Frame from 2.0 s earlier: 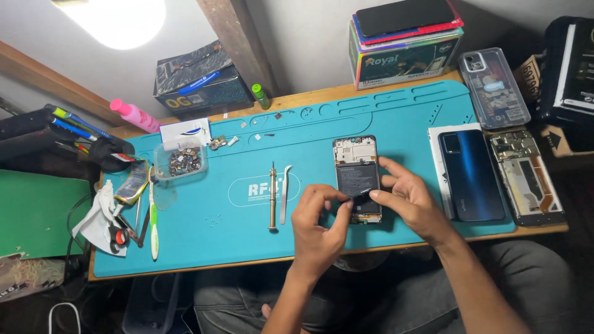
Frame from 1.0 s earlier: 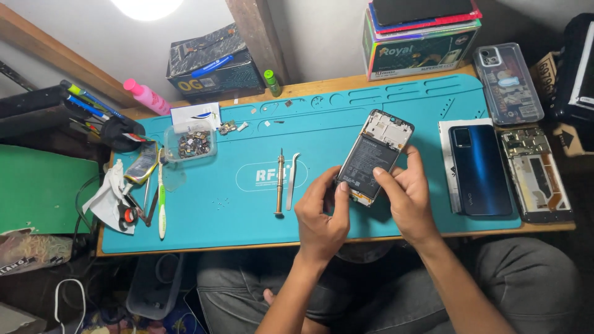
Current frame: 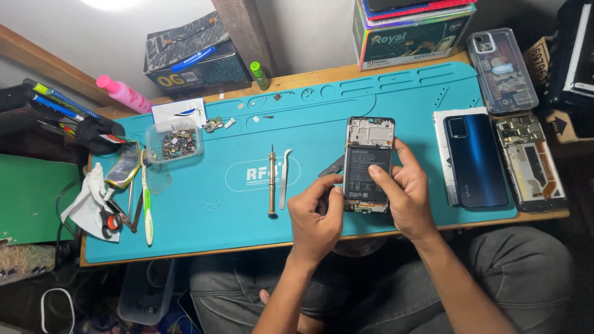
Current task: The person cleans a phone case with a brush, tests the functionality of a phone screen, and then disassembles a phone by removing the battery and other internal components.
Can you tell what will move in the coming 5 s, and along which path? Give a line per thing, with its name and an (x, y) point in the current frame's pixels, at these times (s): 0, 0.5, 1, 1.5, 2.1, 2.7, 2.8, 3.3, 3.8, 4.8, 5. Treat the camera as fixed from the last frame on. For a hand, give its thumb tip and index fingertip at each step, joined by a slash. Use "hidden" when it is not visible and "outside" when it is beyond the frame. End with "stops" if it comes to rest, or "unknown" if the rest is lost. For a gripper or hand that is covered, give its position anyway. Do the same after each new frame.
opened phone frame: (368, 164) (375, 165) (364, 170) (373, 169) (369, 166) (398, 159) (406, 159) (417, 157) (415, 157) (418, 166) (427, 158)
black phone battery: (367, 174) (370, 175) (363, 178) (373, 177) (369, 175) (394, 169) (401, 167) (412, 166) (410, 165) (410, 176) (418, 169)
flat metal pry tool: (138, 212) (138, 212) (138, 212) hidden hidden (351, 223) (362, 219) (376, 220) (376, 216) (375, 199) (379, 199)
left hand: (336, 187)/(346, 182) (336, 188)/(344, 173) (252, 219)/(249, 207) (148, 208)/(146, 211) (134, 210)/(131, 207) (347, 225)/(352, 229) (360, 221)/(365, 226) (379, 212)/(382, 212) (381, 206)/(383, 212) (377, 201)/(382, 206) (382, 203)/(386, 205)
right hand: (370, 169)/(382, 131) (379, 165)/(391, 132) (372, 171)/(363, 135) (381, 166)/(366, 140) (376, 165)/(368, 130) (434, 139)/(382, 127) (443, 138)/(386, 127) (452, 140)/(397, 127) (451, 140)/(394, 127) (455, 162)/(407, 133) (468, 151)/(405, 132)

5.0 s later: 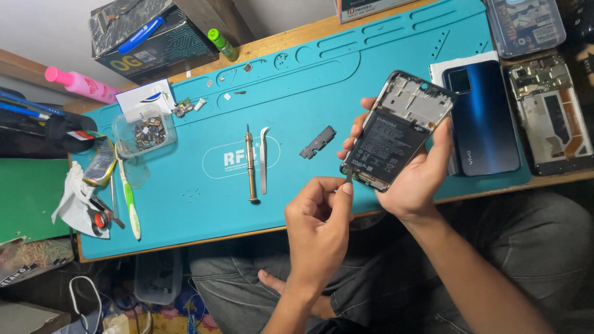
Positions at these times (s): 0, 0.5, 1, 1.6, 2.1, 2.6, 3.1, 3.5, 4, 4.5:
opened phone frame: (397, 131) (399, 129) (394, 129) (369, 150) (365, 153) (368, 151) (364, 155) (364, 154) (367, 146) (369, 148)
black phone battery: (387, 146) (392, 142) (390, 141) (369, 164) (365, 167) (368, 165) (363, 168) (364, 167) (361, 163) (365, 162)
flat metal pry tool: (348, 183) (353, 183) (345, 197) (334, 178) hidden hidden hidden hidden (188, 195) hidden
left hand: (348, 190)/(354, 190) (354, 192)/(355, 189) (349, 194)/(349, 188) (332, 184)/(334, 189) (330, 192)/(329, 192) (332, 190)/(332, 191) (332, 187)/(332, 187) (333, 191)/(334, 194) (200, 201)/(208, 191) (124, 211)/(106, 202)
right hand: (448, 117)/(369, 100) (447, 109)/(373, 96) (441, 104)/(366, 97) (402, 111)/(335, 129) (397, 112)/(330, 133) (401, 113)/(334, 135) (396, 113)/(334, 137) (396, 115)/(337, 129) (399, 109)/(340, 128) (402, 112)/(344, 129)

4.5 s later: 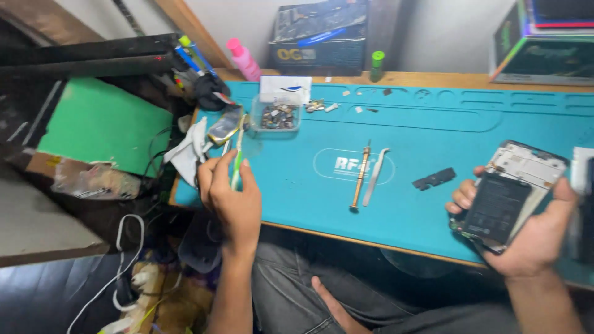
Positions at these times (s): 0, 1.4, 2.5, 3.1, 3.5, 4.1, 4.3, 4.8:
opened phone frame: (509, 197) (530, 196) (530, 196) (530, 196) (530, 196) (530, 196) (530, 196) (527, 203)
black phone battery: (497, 208) (438, 204) (426, 210) (452, 201) (451, 203) (443, 121) (437, 111) (437, 111)
left hand: (250, 168)/(241, 155) (434, 218)/(431, 205) (440, 211)/(436, 199) (456, 227)/(453, 211) (450, 220)/(449, 206) (439, 133)/(429, 117) (472, 174)/(460, 134) (494, 259)/(533, 156)
right hand: (564, 176)/(485, 170) (499, 202)/(491, 180) (446, 229)/(440, 216) (487, 201)/(470, 200) (480, 206)/(472, 193) outside outside outside

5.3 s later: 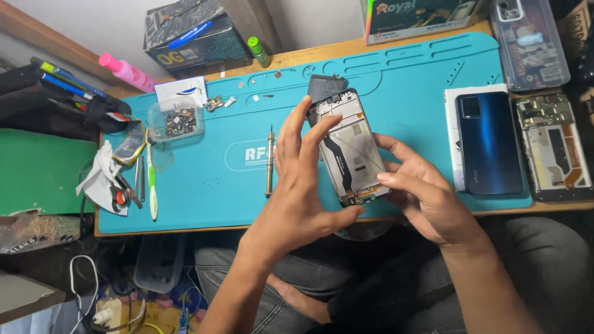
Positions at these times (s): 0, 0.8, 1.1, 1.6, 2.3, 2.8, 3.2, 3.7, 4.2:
opened phone frame: (350, 148) (336, 139) (337, 138) (333, 141) (331, 146) (332, 145) (333, 141) stops
left hand: (357, 213)/(338, 116) (337, 179)/(334, 163) (337, 178)/(317, 153) (342, 185)/(343, 177) (341, 190)/(346, 184) (341, 174)/(302, 132) (351, 176)/(307, 121) (354, 174)/(311, 116) (355, 174)/(311, 115)
right hand: (386, 178)/(365, 138) (369, 186)/(351, 136) (369, 183)/(353, 133) (366, 189)/(349, 135) (366, 185)/(349, 138) (365, 185)/(349, 137) (364, 186)/(351, 136) (362, 185)/(353, 134) (361, 183)/(354, 134)

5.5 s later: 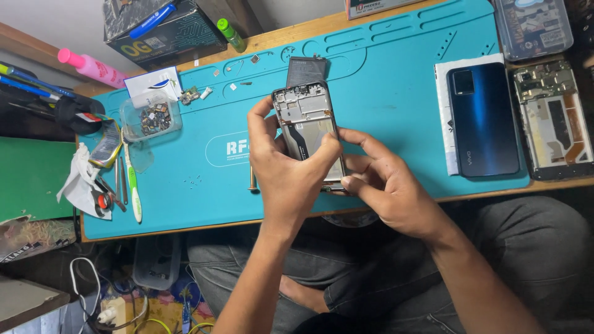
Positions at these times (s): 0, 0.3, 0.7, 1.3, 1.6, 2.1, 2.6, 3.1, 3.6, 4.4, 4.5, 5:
opened phone frame: (309, 135) (305, 145) (332, 120) (331, 128) (328, 130) (325, 128) (323, 129) (330, 122) (335, 117) (324, 128) stops
left hand: (328, 139)/(278, 93) (316, 123)/(271, 85) (326, 171)/(319, 146) (319, 172)/(319, 152) (319, 173)/(320, 158) (315, 173)/(319, 159) (313, 178)/(288, 146) (318, 172)/(298, 145) (317, 173)/(307, 158) (319, 186)/(319, 176) (317, 185)/(316, 178) (315, 177)/(311, 171)
right hand: (347, 186)/(336, 134) (342, 190)/(331, 139) (361, 173)/(353, 114) (362, 170)/(352, 121) (355, 179)/(347, 122) (349, 176)/(345, 121) (352, 175)/(344, 122) (353, 174)/(349, 119) (352, 173)/(353, 117) (354, 174)/(344, 120) (352, 176)/(342, 123) (350, 179)/(342, 122)

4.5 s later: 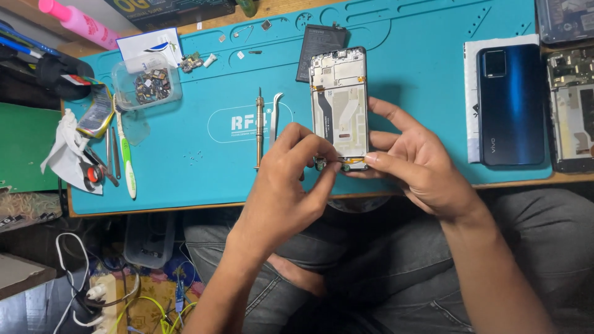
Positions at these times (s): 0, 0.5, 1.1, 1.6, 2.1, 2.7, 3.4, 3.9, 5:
opened phone frame: (341, 109) (340, 107) (345, 101) (346, 99) (344, 100) (417, 63) (429, 58) (376, 77) (348, 91)
small black plastic cover: hidden hidden hidden hidden hidden (320, 125) (339, 119) (347, 140) (351, 148)
left hand: (333, 168)/(333, 160) (331, 159)/(328, 152) (319, 160)/(314, 131) (330, 155)/(321, 132) (334, 154)/(327, 135) (286, 182)/(284, 169) (331, 137)/(328, 124) (322, 149)/(319, 133) (331, 151)/(324, 139)
right hand: (370, 159)/(361, 100) (368, 163)/(361, 100) (366, 159)/(368, 93) (366, 158)/(370, 93) (365, 155)/(369, 93) (416, 127)/(438, 65) (416, 121)/(452, 59) (388, 151)/(401, 74) (367, 164)/(373, 88)

